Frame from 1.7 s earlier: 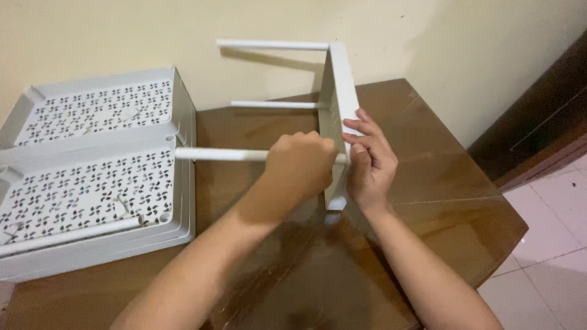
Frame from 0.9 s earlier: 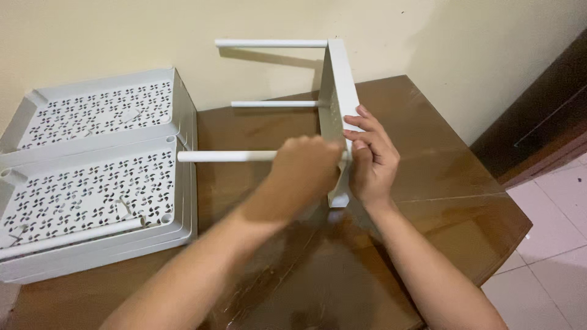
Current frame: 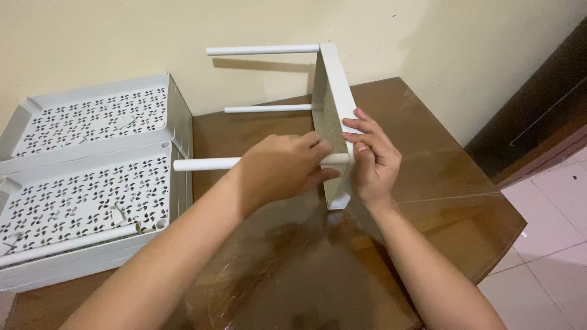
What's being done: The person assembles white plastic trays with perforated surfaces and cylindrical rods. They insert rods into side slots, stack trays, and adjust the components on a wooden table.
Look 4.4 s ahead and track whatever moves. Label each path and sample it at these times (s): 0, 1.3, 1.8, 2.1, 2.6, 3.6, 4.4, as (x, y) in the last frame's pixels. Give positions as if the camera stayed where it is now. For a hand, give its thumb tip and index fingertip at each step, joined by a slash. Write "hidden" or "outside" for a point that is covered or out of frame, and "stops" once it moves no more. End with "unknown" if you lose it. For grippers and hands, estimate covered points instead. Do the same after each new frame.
white perforated plastic tray: (333, 119) (331, 121) (335, 124) (333, 123) (322, 127) (284, 138) (284, 138)
white plastic rod: (260, 162) (263, 170) (255, 179) (246, 185) (237, 199) (38, 228) (46, 238)
left hand: (334, 173)/(317, 158) (319, 172)/(311, 160) (309, 175)/(299, 178) (295, 182)/(296, 167) (259, 209)/(276, 186) (43, 234)/(56, 218) (49, 228)/(50, 222)
right hand: (363, 142)/(345, 137) (364, 141)/(345, 136) (373, 141)/(354, 134) (365, 137)/(347, 133) (347, 141)/(341, 128) (80, 222)/(80, 216) (93, 230)/(104, 226)

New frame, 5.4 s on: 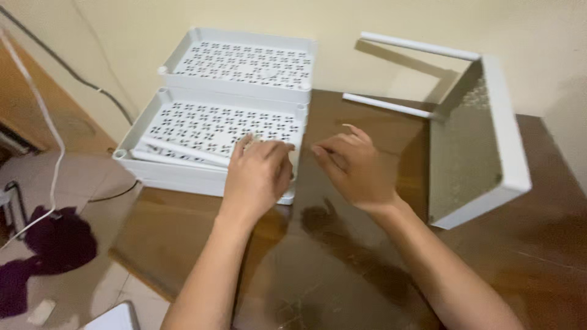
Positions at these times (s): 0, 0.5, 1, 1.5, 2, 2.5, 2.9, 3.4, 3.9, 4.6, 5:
white perforated plastic tray: (475, 142) (474, 142) (492, 144) (519, 110) (522, 117) (554, 128) (562, 133) (562, 136) (560, 140) stops
white plastic rod: (420, 46) (420, 46) (420, 46) outside (403, 31) (400, 69) (407, 78) (395, 84) (391, 92) (387, 93) (384, 87)
white plastic rod: (387, 105) (387, 105) (387, 105) (402, 36) outside outside (452, 3) (447, 2) (442, 9) (441, 12) (449, 8)
left hand: (282, 162)/(288, 149) (352, 180)/(358, 170) (445, 143)/(434, 126) (538, 130)/(521, 74) (483, 171)/(489, 141) (485, 196)/(491, 167) (528, 150)/(566, 125) (552, 132)/(511, 95) (576, 127)/(495, 120) (581, 124)/(523, 138) (530, 128)/(568, 103)
right hand: (317, 151)/(317, 148) (488, 123)/(522, 107) (494, 146)/(515, 114) (479, 180)/(539, 126) (440, 198)/(518, 175) (542, 134)/outside (552, 135)/outside (558, 137)/outside (558, 150)/outside (547, 136)/outside (549, 134)/outside

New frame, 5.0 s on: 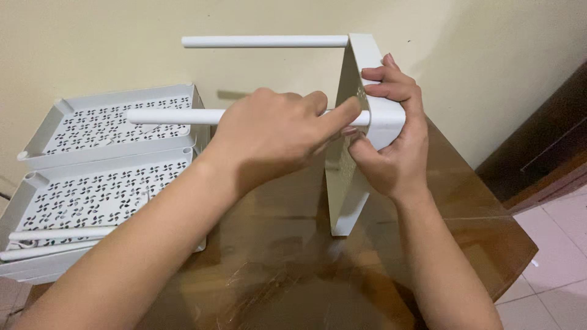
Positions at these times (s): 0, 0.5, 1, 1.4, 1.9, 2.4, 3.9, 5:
white perforated plastic tray: (358, 134) (358, 134) (357, 135) (357, 134) (359, 133) (358, 129) (288, 172) (272, 182)
white plastic rod: (248, 116) (250, 121) (249, 124) (252, 121) (245, 130) (242, 151) (273, 207) (149, 192)
white plastic rod: (265, 41) (260, 42) (260, 45) (261, 41) (260, 42) (327, 19) (347, 96) (347, 96)
left hand: (331, 130)/(349, 103) (339, 137)/(351, 100) (341, 136)/(349, 110) (331, 130)/(323, 116) (321, 128)/(313, 118) (308, 143)/(301, 124) (307, 200)/(305, 179) (185, 202)/(174, 182)
right hand: (355, 128)/(370, 97) (368, 136)/(375, 98) (356, 131)/(372, 102) (366, 134)/(372, 99) (371, 134)/(376, 97) (388, 119)/(404, 88) (357, 191)/(378, 166) (224, 198)/(227, 190)

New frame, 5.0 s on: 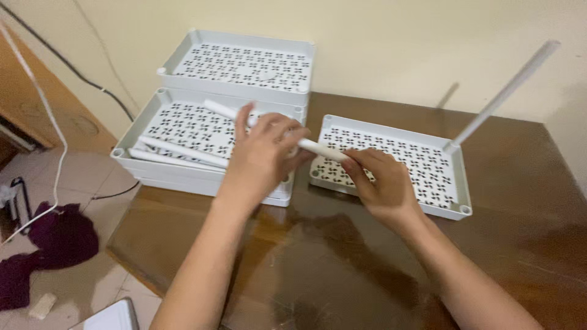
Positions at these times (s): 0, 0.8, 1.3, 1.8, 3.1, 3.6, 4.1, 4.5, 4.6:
white perforated plastic tray: (393, 167) (393, 167) (393, 167) (393, 167) (506, 155) (473, 144) (457, 130) (455, 130) (451, 128)
white plastic rod: (280, 136) (222, 147) (201, 147) (193, 145) stops
white plastic rod: (504, 94) (504, 94) (504, 94) (504, 94) outside (381, 108) (349, 149) (345, 150) (343, 150)
left hand: (310, 156)/(307, 133) (202, 137)/(205, 138) (245, 138)/(247, 131) (370, 213)/(377, 188) (455, 221)/(468, 202) (448, 187)/(471, 172) (421, 169)/(429, 147) (405, 168)/(422, 153) (406, 169)/(417, 153)
right hand: (344, 164)/(345, 157) (239, 154)/(246, 150) (290, 145)/(289, 144) (438, 158)/(437, 150) outside (497, 152)/(528, 122) (436, 170)/(466, 145) (420, 170)/(469, 148) (426, 169)/(461, 149)

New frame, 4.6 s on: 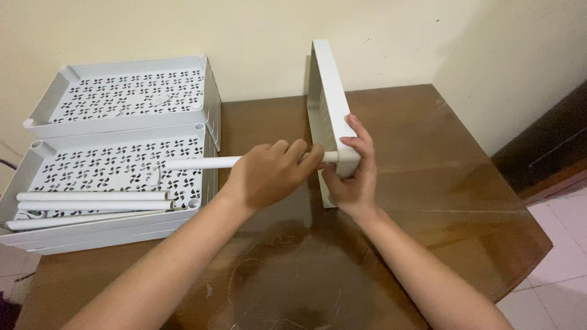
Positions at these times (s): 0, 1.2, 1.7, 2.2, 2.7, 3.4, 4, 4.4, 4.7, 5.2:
white perforated plastic tray: (330, 119) (332, 117) (335, 115) (335, 116) (330, 116) (307, 139) (298, 143) stops
white plastic rod: (250, 161) (257, 159) (258, 157) (254, 168) (225, 179) (222, 179) (181, 164) (95, 161) (102, 182) (113, 187)
left hand: (306, 166)/(310, 149) (331, 157)/(330, 155) (324, 159)/(321, 153) (304, 167)/(311, 149) (259, 181)/(286, 158) (255, 189)/(272, 171) (221, 185)/(240, 160) (100, 176)/(97, 151) (85, 193)/(91, 177) (87, 190)/(92, 182)
right hand: (327, 160)/(344, 137) (332, 154)/(350, 135) (335, 158)/(350, 135) (332, 154)/(352, 131) (365, 141)/(377, 120) (351, 172)/(363, 146) (264, 179)/(258, 159) (166, 172)/(169, 163) (138, 189)/(146, 184) (157, 183)/(157, 177)

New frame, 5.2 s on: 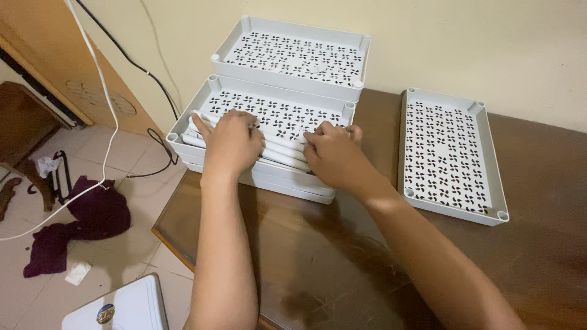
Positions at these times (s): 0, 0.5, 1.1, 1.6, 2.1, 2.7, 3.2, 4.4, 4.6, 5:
white perforated plastic tray: (449, 154) (449, 154) (441, 152) (450, 164) (454, 172) (454, 187) (428, 140) (263, 115) stops
white plastic rod: (266, 137) (244, 128) (244, 128) (244, 128) (244, 128) (244, 128) (244, 128) hidden hidden hidden
left hand: (255, 132)/(256, 127) (350, 151)/(356, 137) (406, 216)/(422, 194) (379, 200)/(406, 195) (413, 202)/(387, 161) (383, 194)/(382, 154) (343, 131)/(336, 99) (148, 91)/(179, 92) (163, 100)/(181, 87) (165, 109)/(180, 98)
right hand: (308, 146)/(305, 140) (385, 148)/(383, 135) (474, 198)/(506, 181) (474, 216)/(470, 216) (504, 189)/(507, 187) (531, 203)/(533, 203) (521, 178)/(518, 175) (338, 143)/(343, 135) (338, 142)/(356, 127) (340, 145)/(346, 132)

